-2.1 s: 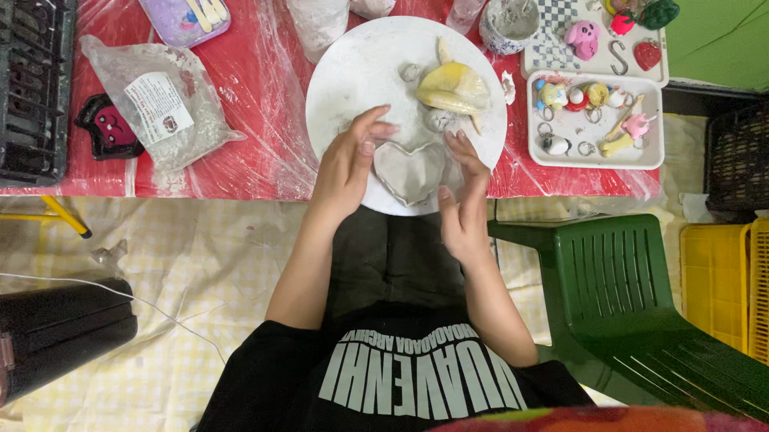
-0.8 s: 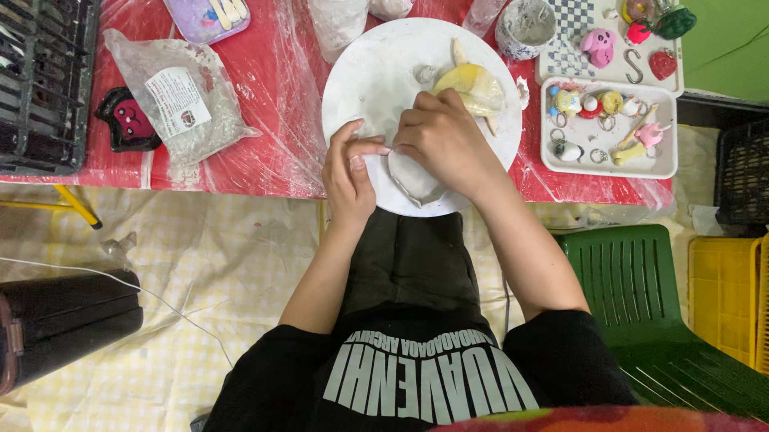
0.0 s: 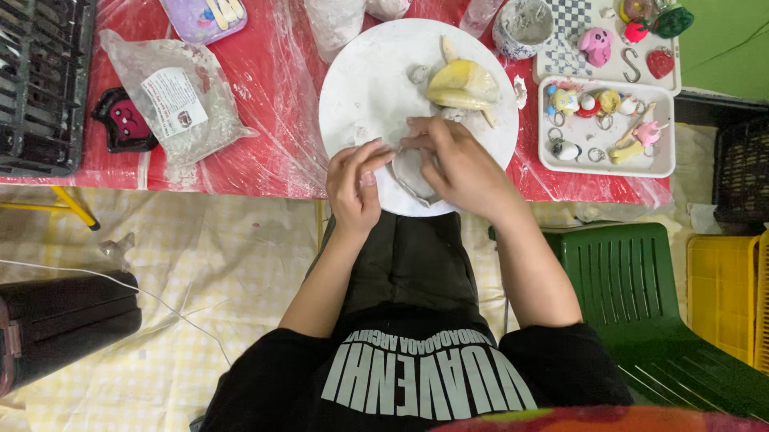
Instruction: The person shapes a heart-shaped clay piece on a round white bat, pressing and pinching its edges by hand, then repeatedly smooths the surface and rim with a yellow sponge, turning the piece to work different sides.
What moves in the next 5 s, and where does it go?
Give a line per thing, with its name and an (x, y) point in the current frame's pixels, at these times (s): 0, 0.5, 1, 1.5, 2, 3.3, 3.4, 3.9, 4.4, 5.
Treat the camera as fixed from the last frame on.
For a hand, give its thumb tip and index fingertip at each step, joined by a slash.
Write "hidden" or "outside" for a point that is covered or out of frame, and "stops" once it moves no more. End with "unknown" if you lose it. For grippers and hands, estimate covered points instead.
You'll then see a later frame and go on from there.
heart-shaped clay dish: (412, 175) (418, 177) (421, 175) (431, 167) (436, 167) (428, 171) stops
left hand: (372, 167)/(377, 139) (368, 166)/(372, 139) (370, 173)/(373, 141) (393, 189)/(386, 151) (404, 200)/(391, 164) (401, 196)/(400, 186) (401, 195)/(402, 187) (402, 191)/(399, 186) (401, 190)/(401, 185) (403, 200)/(409, 190)
right hand: (424, 159)/(420, 131) (405, 158)/(398, 149) (407, 153)/(405, 147) (414, 208)/(421, 188) (418, 205)/(431, 190) (428, 214)/(433, 180) (425, 217)/(430, 186) (412, 204)/(416, 196) (410, 200)/(412, 194) (442, 205)/(441, 190)

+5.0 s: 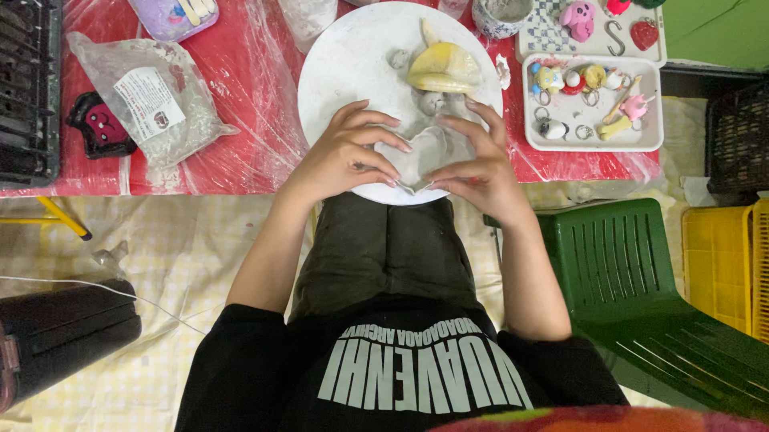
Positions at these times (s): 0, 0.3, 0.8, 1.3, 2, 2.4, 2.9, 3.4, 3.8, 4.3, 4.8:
heart-shaped clay dish: (417, 157) (416, 158) (410, 158) (416, 160) (403, 155) (405, 160) (407, 160) (405, 159) stops
round yellow sponge: (445, 68) (445, 68) (445, 68) (445, 68) (445, 68) (445, 68) (445, 68) (445, 68) (445, 68) (445, 59) (351, 54)
wooden modeling tool: (447, 65) (447, 65) (447, 65) (447, 65) (447, 65) (447, 65) (447, 65) (447, 65) (447, 65) (447, 65) (459, 74)
left hand: (393, 190)/(398, 179) (391, 192)/(394, 181) (403, 205)/(367, 114) (419, 201)/(393, 148) (420, 205)/(423, 168) (412, 200)/(365, 129) (419, 193)/(371, 119) (402, 209)/(381, 112) (388, 208)/(371, 106) (387, 210)/(375, 110) (391, 205)/(377, 111)
right hand: (432, 193)/(431, 177) (433, 193)/(427, 180) (442, 184)/(462, 139) (432, 217)/(455, 201) (416, 230)/(428, 217) (443, 192)/(462, 179) (448, 165)/(469, 139) (425, 192)/(450, 123) (489, 146)/(515, 147) (476, 74)/(476, 57) (448, 62)/(466, 53)

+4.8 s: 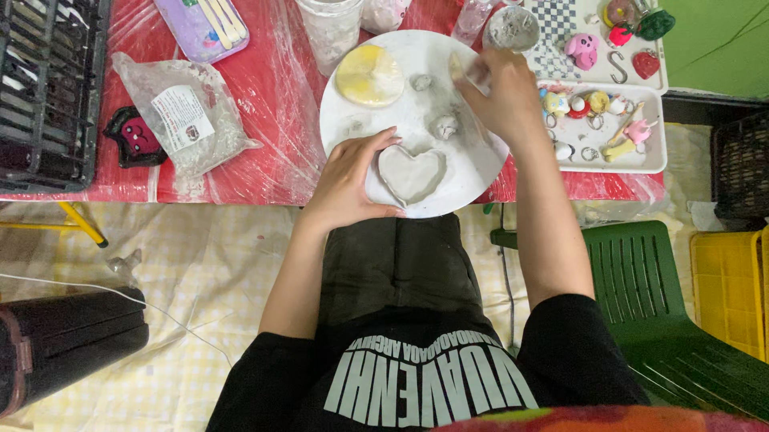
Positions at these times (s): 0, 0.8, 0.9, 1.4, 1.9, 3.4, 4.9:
wooden modeling tool: (471, 96) (494, 148) (494, 166) (474, 171) (467, 177) (473, 165) (468, 173)
left hand: (401, 218)/(391, 129) (398, 218)/(397, 135) (397, 219)/(400, 135) (402, 225)/(421, 140) (400, 226)/(423, 145) (413, 225)/(424, 144) (419, 227)/(428, 145)
right hand: (458, 85)/(475, 77) (515, 167)/(509, 154) (511, 180)/(509, 170) (482, 179)/(485, 186) (476, 190)/(487, 201) (485, 176)/(496, 187) (474, 180)/(486, 198)

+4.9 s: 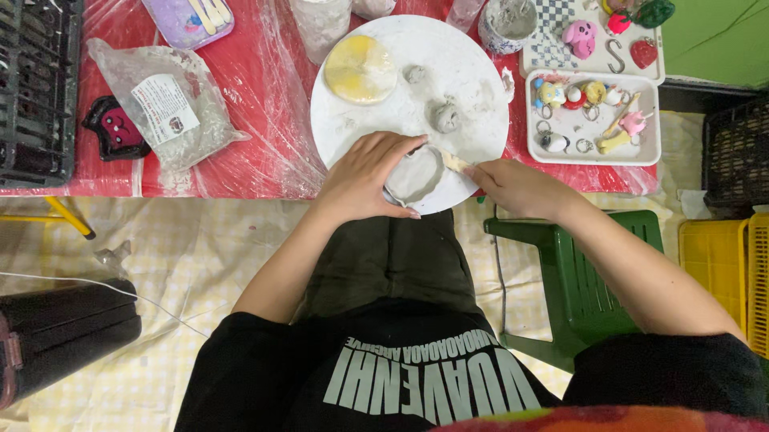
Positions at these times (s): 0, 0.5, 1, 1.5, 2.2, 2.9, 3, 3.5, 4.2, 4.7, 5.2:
heart-shaped clay dish: (412, 173) (412, 173) (423, 173) (426, 174) (448, 161) (450, 159) (449, 159) (447, 158) (445, 158) (427, 169) (424, 167)
wooden modeling tool: (463, 167) (457, 176) (463, 195) (445, 209) (482, 200) (461, 205) (459, 204) (447, 200) (427, 192) (462, 204) (486, 146)
left hand: (413, 220)/(422, 136) (414, 221)/(422, 137) (430, 217)/(426, 136) (430, 217)/(428, 137) (442, 220)/(417, 147) (445, 213)/(413, 145) (445, 215)/(414, 147) (434, 212)/(409, 139) (437, 210)/(407, 143) (421, 228)/(393, 125) (417, 210)/(419, 129)
right hand: (469, 172)/(481, 190) (463, 178)/(471, 193) (471, 203)/(476, 215) (444, 215)/(450, 228) (488, 213)/(490, 231) (463, 215)/(464, 234) (457, 214)/(457, 228) (449, 204)/(448, 229) (434, 196)/(439, 223) (481, 226)/(474, 241) (474, 182)/(496, 130)

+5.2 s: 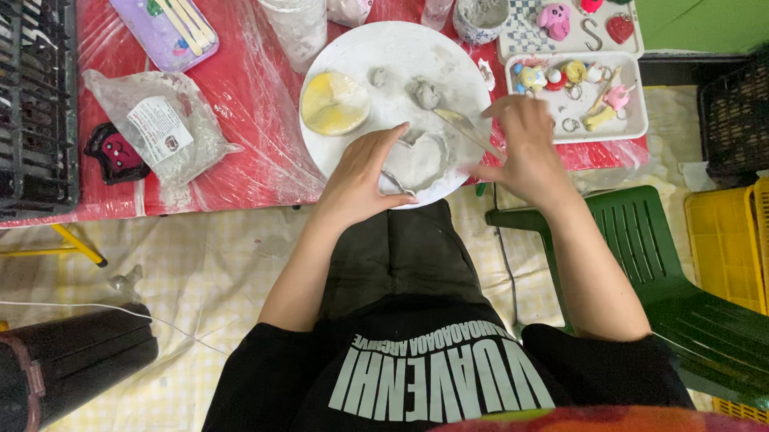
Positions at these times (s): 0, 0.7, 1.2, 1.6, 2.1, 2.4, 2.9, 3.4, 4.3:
heart-shaped clay dish: (415, 161) (409, 166) (418, 139) (400, 141) (395, 131) (394, 135) stops
wooden modeling tool: (473, 134) (473, 142) (472, 150) stops
left hand: (413, 205)/(406, 124) (400, 208)/(407, 127) (400, 184)/(392, 106) (351, 132)/(401, 108) (346, 127)/(384, 87) (345, 137)/(377, 96) (346, 136)/(388, 97) (344, 140)/(388, 101) (345, 143)/(396, 106)
right hand: (466, 172)/(482, 118) (433, 194)/(413, 143) (430, 160)/(434, 80) (406, 147)/(416, 92) (395, 190)/(392, 163) (399, 187)/(398, 177) (395, 186)/(395, 176) (401, 194)/(398, 185) (394, 197)/(394, 172)

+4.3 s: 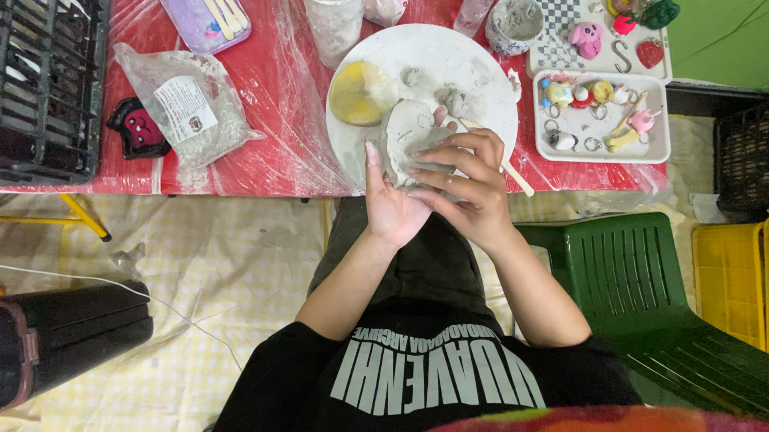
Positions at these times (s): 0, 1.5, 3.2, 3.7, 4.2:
heart-shaped clay dish: (415, 140) (427, 148) (329, 153) (385, 141) (379, 127)
round yellow sponge: (362, 92) (362, 92) (404, 104) (425, 51) outside
left hand: (365, 141)/(420, 109) (375, 141)/(423, 105) (283, 166)/(317, 115) (343, 144)/(361, 104) (337, 128)/(363, 85)
right hand: (410, 200)/(413, 174) (412, 206)/(416, 194) (405, 118)/(414, 85) unknown

